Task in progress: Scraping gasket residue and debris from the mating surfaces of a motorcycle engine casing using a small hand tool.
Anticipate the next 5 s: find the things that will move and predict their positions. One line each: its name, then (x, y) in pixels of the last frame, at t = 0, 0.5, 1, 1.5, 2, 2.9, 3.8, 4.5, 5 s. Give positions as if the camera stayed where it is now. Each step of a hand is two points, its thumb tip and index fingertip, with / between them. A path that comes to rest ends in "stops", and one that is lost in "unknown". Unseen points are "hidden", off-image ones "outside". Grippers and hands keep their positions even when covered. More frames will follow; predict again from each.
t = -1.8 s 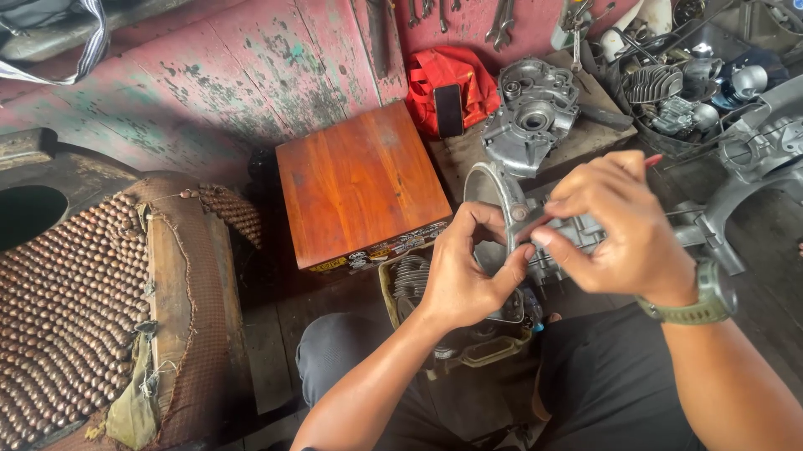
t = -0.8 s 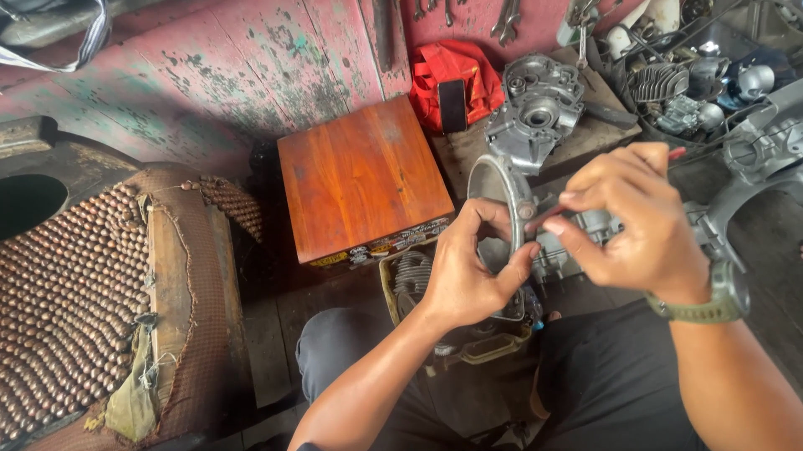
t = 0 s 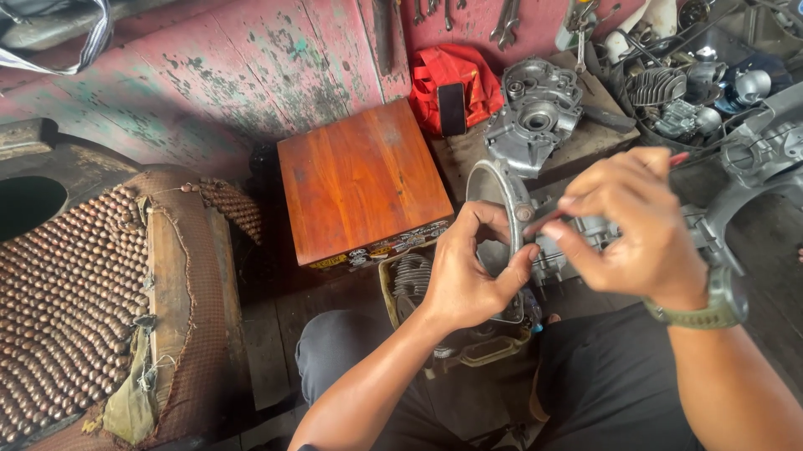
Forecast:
right hand: (547, 228)/(569, 220) (543, 224)/(571, 219) (549, 215)/(580, 215) (543, 227)/(568, 218) (536, 236)/(560, 227) (546, 217)/(577, 213) (531, 235)/(558, 225) (540, 226)/(565, 215) (535, 232)/(559, 222)

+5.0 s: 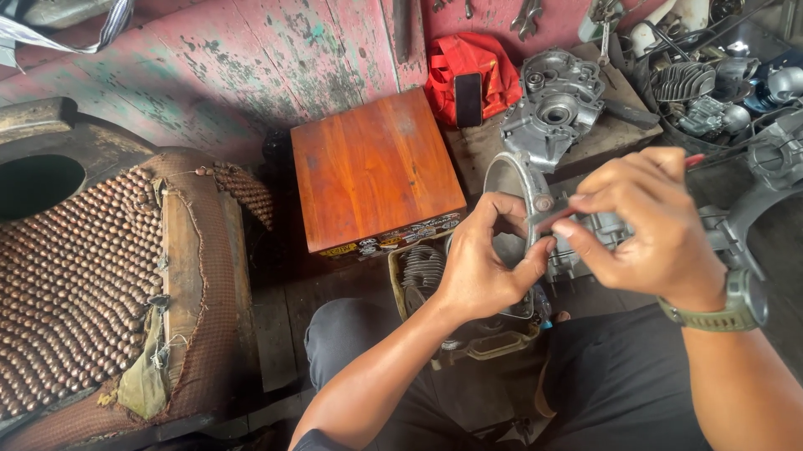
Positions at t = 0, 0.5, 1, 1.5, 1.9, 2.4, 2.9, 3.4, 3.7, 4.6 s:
grey oval metal engine cover: (519, 215) (521, 217) (522, 215) (520, 180) (516, 186) (524, 195) (525, 201) (525, 197) (525, 201) (523, 209)
small red-handled wire brush: (615, 192) (607, 197) (605, 199) (655, 164) (639, 167) (614, 179) (607, 196) (591, 210) (647, 156) (630, 178)
left hand: (549, 242)/(523, 225) (550, 246)/(529, 227) (545, 245)/(526, 223) (506, 204)/(509, 192) (481, 194)/(495, 183) (486, 207)/(501, 195) (499, 211)/(504, 208) (493, 210)/(498, 204) (489, 213)/(494, 205) (489, 213)/(467, 223)
right hand: (555, 227)/(582, 217) (549, 233)/(581, 225) (544, 231)/(575, 227) (616, 176)/(644, 178) (600, 175)/(623, 170) (589, 179)/(594, 171) (563, 197)/(579, 204) (554, 214)/(557, 209) (631, 159)/(637, 151) (598, 185)/(609, 189)

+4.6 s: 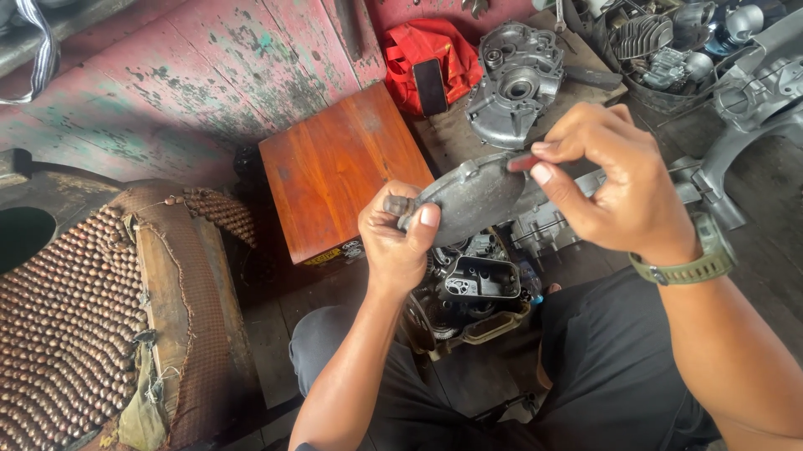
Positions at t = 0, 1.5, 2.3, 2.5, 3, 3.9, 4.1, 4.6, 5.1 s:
small red-handled wire brush: (565, 153) (545, 153) (536, 159) (536, 158) (532, 154) (532, 146) (537, 144) (544, 141) (545, 134)
left hand: (434, 207)/(419, 219) (431, 192)/(437, 186) (451, 200)/(447, 196) (444, 206)/(443, 205) (446, 202)/(451, 175) (451, 210)/(456, 183) (449, 210)/(455, 184) (441, 211)/(447, 185) (439, 212)/(447, 188)
right hand: (536, 164)/(546, 166) (523, 158)/(517, 149) (508, 166)/(504, 153) (507, 168)/(500, 155) (507, 171)/(497, 150) (513, 176)/(505, 162) (512, 172)/(512, 161) (512, 161)/(511, 155) (514, 157)/(503, 144)

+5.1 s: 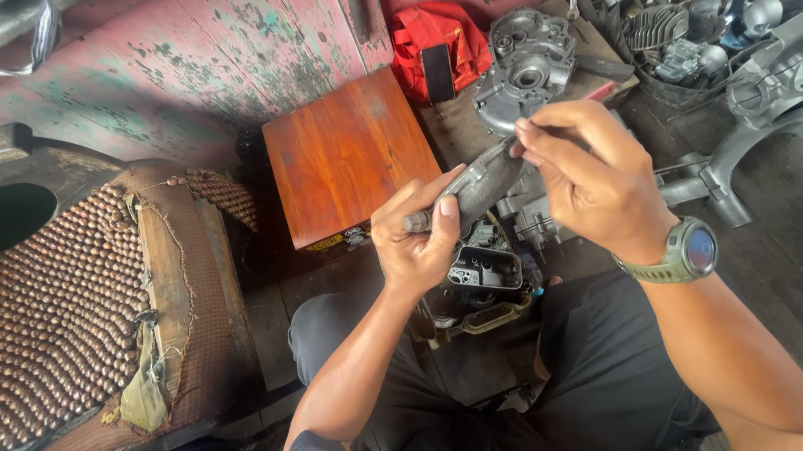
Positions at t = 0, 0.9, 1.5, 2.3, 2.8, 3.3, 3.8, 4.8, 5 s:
grey oval metal engine cover: (481, 184) (480, 187) (482, 190) (468, 200) (467, 195) (466, 195) (465, 186) stops
small red-handled wire brush: (562, 119) (561, 130) (562, 133) (543, 131) (550, 130) (556, 132) (557, 152) (555, 163) (556, 164)
left hand: (450, 197)/(457, 173) (451, 195)/(462, 174) (456, 196)/(468, 174) (413, 191)/(462, 163) (406, 195)/(453, 163) (408, 194)/(453, 162) (415, 202)/(444, 164) (413, 209)/(444, 166) (407, 213)/(444, 168)
right hand: (528, 143)/(518, 129) (536, 152)/(509, 144) (525, 154)/(504, 146) (494, 173)/(513, 188) (493, 177)/(507, 179) (500, 171)/(510, 171) (492, 174)/(503, 176) (493, 183)/(499, 182) (502, 183)/(495, 179)

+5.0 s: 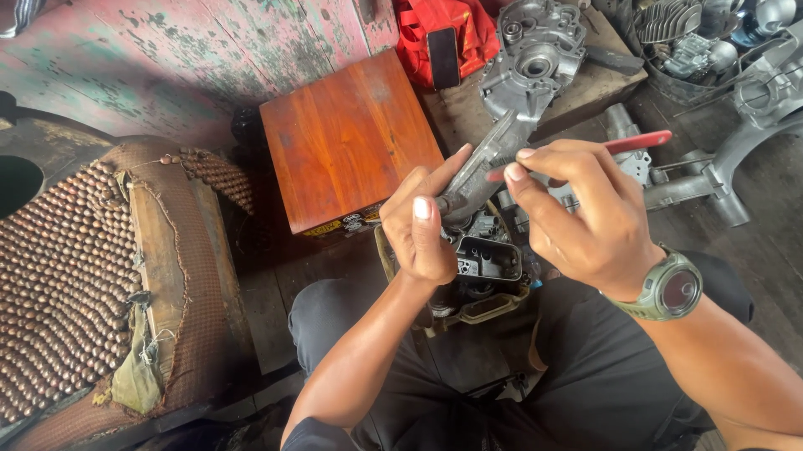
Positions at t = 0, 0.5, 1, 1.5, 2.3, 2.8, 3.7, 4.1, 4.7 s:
grey oval metal engine cover: (483, 169) (485, 173) (503, 184) (495, 176) (494, 175) (491, 180) (490, 179) (496, 175) (496, 174)
small red-handled wire brush: (580, 154) (584, 151) (621, 118) (609, 114) (590, 117) (578, 127) (579, 128) (603, 112) (595, 121)
left hand: (421, 200)/(460, 155) (411, 187)/(474, 154) (402, 162)/(478, 153) (374, 149)/(455, 148) (461, 176)/(471, 188) (456, 178)/(466, 196) stops
right hand: (521, 172)/(514, 167) (529, 160)/(515, 164) (573, 116)/(565, 126) (585, 112)/(588, 111) (550, 137)/(545, 159) (521, 158)/(529, 170) (519, 163)/(522, 166) (550, 127)/(552, 146) (536, 146)/(542, 161)

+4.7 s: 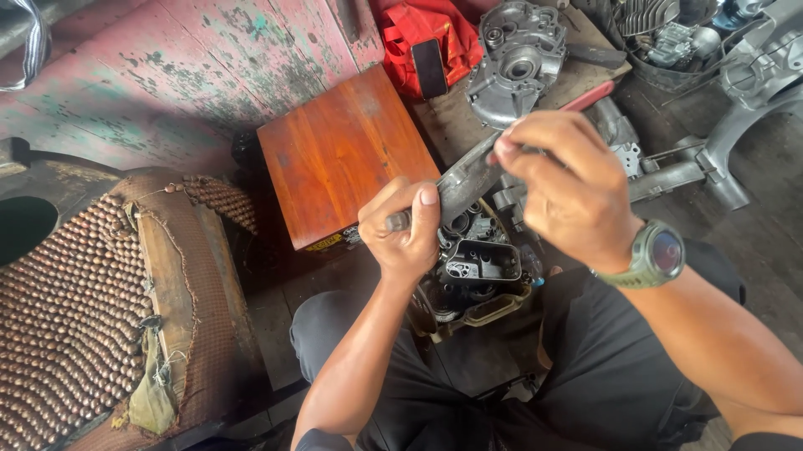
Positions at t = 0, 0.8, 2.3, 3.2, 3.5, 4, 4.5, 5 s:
grey oval metal engine cover: (467, 179) (472, 175) (455, 181) (452, 175) (453, 179) (440, 176) (430, 176) (493, 170)
small red-handled wire brush: (552, 121) (568, 131) (522, 127) (583, 92) (576, 112) (547, 150) (543, 152) (590, 114)
left hand: (427, 187)/(442, 203) (419, 177)/(430, 211) (429, 173)/(446, 173) (371, 153)/(401, 170) (365, 154)/(397, 174) (354, 154)/(379, 156) (343, 158)/(374, 159) (342, 151)/(374, 113)
right hand: (500, 149)/(508, 163) (545, 139)/(533, 160) (477, 165)/(474, 174) (581, 76)/(578, 88) (570, 110)/(566, 98) (547, 137)/(545, 114) (541, 167)/(541, 133) (568, 128)/(614, 89)

